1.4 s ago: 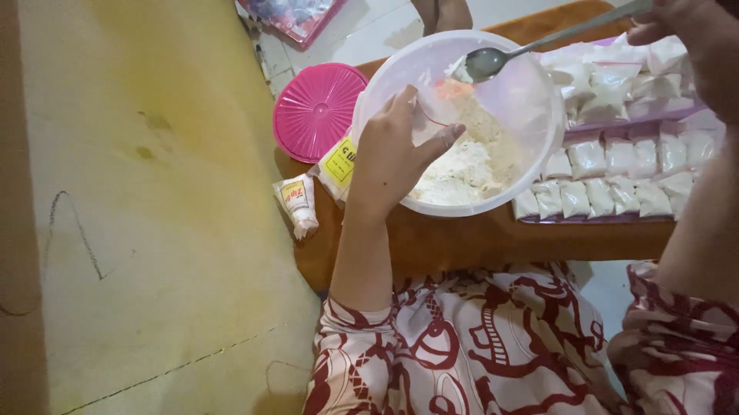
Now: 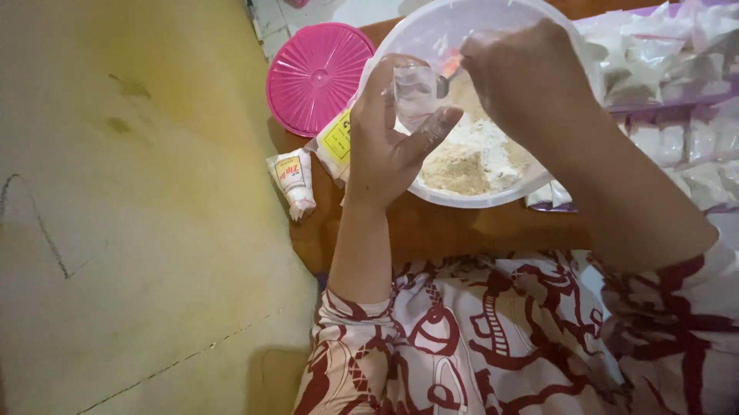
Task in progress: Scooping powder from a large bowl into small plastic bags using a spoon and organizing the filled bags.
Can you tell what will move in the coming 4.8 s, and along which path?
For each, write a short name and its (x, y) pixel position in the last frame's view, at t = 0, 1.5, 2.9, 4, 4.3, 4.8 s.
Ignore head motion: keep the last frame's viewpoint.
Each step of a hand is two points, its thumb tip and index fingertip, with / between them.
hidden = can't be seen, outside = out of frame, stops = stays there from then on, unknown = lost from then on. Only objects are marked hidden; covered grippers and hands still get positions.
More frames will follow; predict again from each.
long metal spoon: (453, 75) (531, 31) (608, 21) (454, 81) (454, 79) (457, 75)
small clear zip bag: (415, 96) (441, 100) (427, 94) (406, 95) stops
left hand: (457, 116)/(425, 69) (474, 119)/(419, 68) (466, 101)/(427, 74) (445, 105)/(419, 66) stops
right hand: (475, 60)/(485, 65) outside (735, 40)/(705, 62) (472, 75)/(464, 58) (468, 73)/(469, 52) (478, 64)/(471, 46)

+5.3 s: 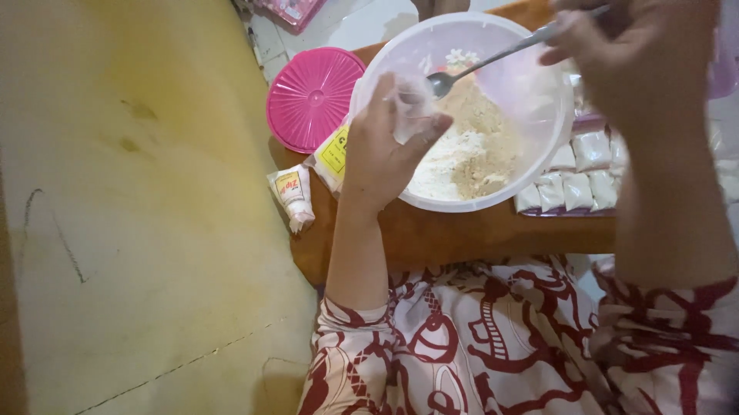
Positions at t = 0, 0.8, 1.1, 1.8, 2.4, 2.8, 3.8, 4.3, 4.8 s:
long metal spoon: (502, 54) (538, 76) (512, 113) (439, 72) (447, 81) (445, 92) (447, 78) (531, 48) (554, 65)
small clear zip bag: (413, 107) (440, 120) (428, 118) (403, 109) (404, 112) (404, 113) (398, 110) (436, 119) (445, 128)
left hand: (448, 122)/(411, 88) (470, 138)/(425, 89) (463, 128)/(419, 84) (435, 113)/(412, 90) (436, 119)/(410, 92) (437, 120)/(409, 83) (433, 118)/(405, 85) (463, 142)/(414, 91) (468, 148)/(429, 98)
right hand: (565, 15)/(563, 9) (650, 40)/(643, 22) (575, 106)/(578, 116) (457, 54)/(457, 52) (464, 66)/(460, 56) (458, 84)/(452, 71) (469, 51)/(466, 50) outside outside

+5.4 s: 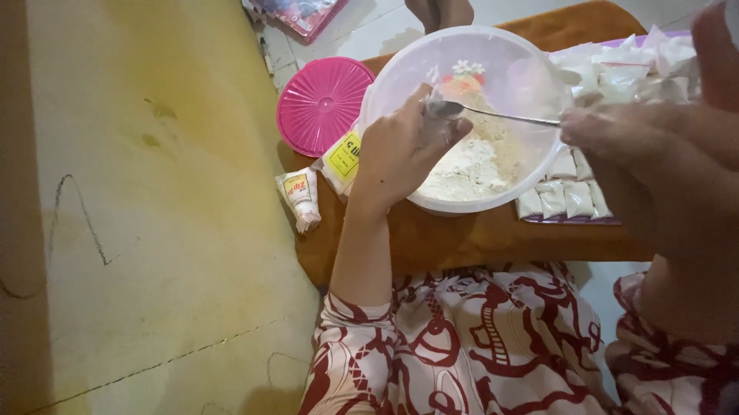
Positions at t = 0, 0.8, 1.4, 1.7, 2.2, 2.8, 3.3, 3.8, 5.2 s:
long metal spoon: (510, 118) (443, 93) (441, 97) (441, 93) (452, 86) (536, 54) (537, 80) (555, 57) (447, 94)
small clear zip bag: (436, 118) (406, 100) (410, 104) (410, 104) (407, 106) (443, 116) (445, 116) (426, 111) (410, 106)
left hand: (468, 128)/(426, 87) (435, 113)/(415, 75) (443, 116)/(410, 71) (444, 116)/(411, 73) (443, 113)/(413, 77) (468, 130)/(420, 94) (471, 129)/(428, 96) (451, 112)/(425, 94) (443, 114)/(414, 79)
right hand: (574, 114)/(574, 141) (455, 72)/(463, 73) (452, 82)/(448, 74) (454, 78)/(453, 75) (477, 60)/(470, 63) (657, 3)/(639, 11) (641, 52)/(642, 42) (654, 82)/(650, 89) (464, 88)/(457, 69)

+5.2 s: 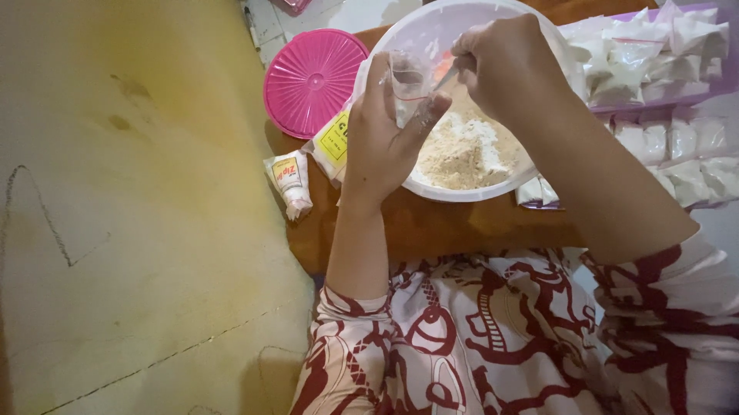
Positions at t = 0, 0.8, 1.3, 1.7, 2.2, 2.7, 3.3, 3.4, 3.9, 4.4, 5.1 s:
long metal spoon: (448, 75) (453, 69) (517, 37) (565, 35) (549, 62) (527, 103) (461, 76) (449, 82) (435, 81) (439, 76) (486, 60)
small clear zip bag: (409, 90) (405, 87) (426, 93) (451, 101) (448, 104) (436, 100) (404, 91) (410, 92) (410, 90) (409, 93) (413, 96)
left hand: (445, 100)/(412, 59) (446, 98)/(416, 64) (460, 103)/(425, 80) (475, 120)/(434, 102) (475, 119)/(431, 88) (465, 112)/(417, 76) (435, 93)/(421, 70) (444, 103)/(419, 63) (447, 99)/(416, 57) (445, 101)/(414, 58) (450, 101)/(417, 73)
right hand: (466, 69)/(459, 47) (475, 46)/(472, 41) outside outside (671, 22)/(671, 11) (612, 116)/(612, 141) (486, 57)/(489, 55) (469, 61)/(476, 67) (450, 92)/(444, 62) (457, 70)/(446, 53) (542, 29)/(533, 18)

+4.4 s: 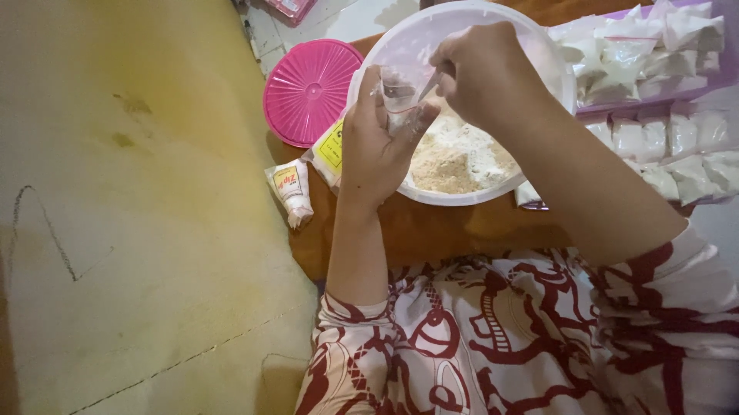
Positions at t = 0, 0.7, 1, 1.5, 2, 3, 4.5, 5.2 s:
long metal spoon: (432, 83) (476, 66) (536, 46) (545, 66) (508, 118) (434, 76) (444, 72) (545, 24)
small clear zip bag: (400, 101) (404, 104) (436, 112) (444, 113) (431, 113) (400, 100) (402, 103) (438, 108)
left hand: (434, 109)/(405, 67) (439, 109)/(408, 82) (461, 128)/(412, 88) (467, 132)/(420, 88) (463, 125)/(416, 83) (435, 112)/(403, 76) (440, 116)/(404, 72) (462, 128)/(413, 88)
right hand: (449, 77)/(438, 60) (529, 35)/(520, 24) outside (693, 10)/outside (583, 135)/(576, 141) (449, 53)/(461, 59) (464, 47)/(459, 41) outside

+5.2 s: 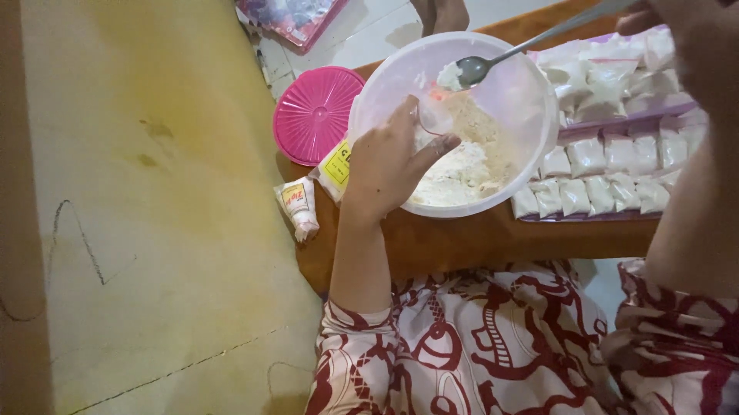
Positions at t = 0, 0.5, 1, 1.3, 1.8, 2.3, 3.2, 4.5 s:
long metal spoon: (531, 43) (529, 76) (505, 125) (551, 66) (425, 100) (430, 102) (445, 83) (502, 114)
small clear zip bag: (432, 122) (434, 125) (425, 122) (404, 114) (397, 119) (396, 120) (395, 120) (419, 119)
left hand: (454, 141)/(408, 104) (461, 142)/(419, 116) (449, 135)/(407, 102) (420, 116)/(406, 93) (431, 128)/(404, 98) (434, 131)/(407, 102) (433, 133)/(406, 110) (449, 130)/(413, 118)
right hand: outside (641, 26)/(635, 8) (586, 169)/(577, 143) (636, 48)/(632, 35) (438, 85)/(441, 83) (437, 86)/(435, 82) (469, 56)/(467, 45) (569, 122)/(578, 116)

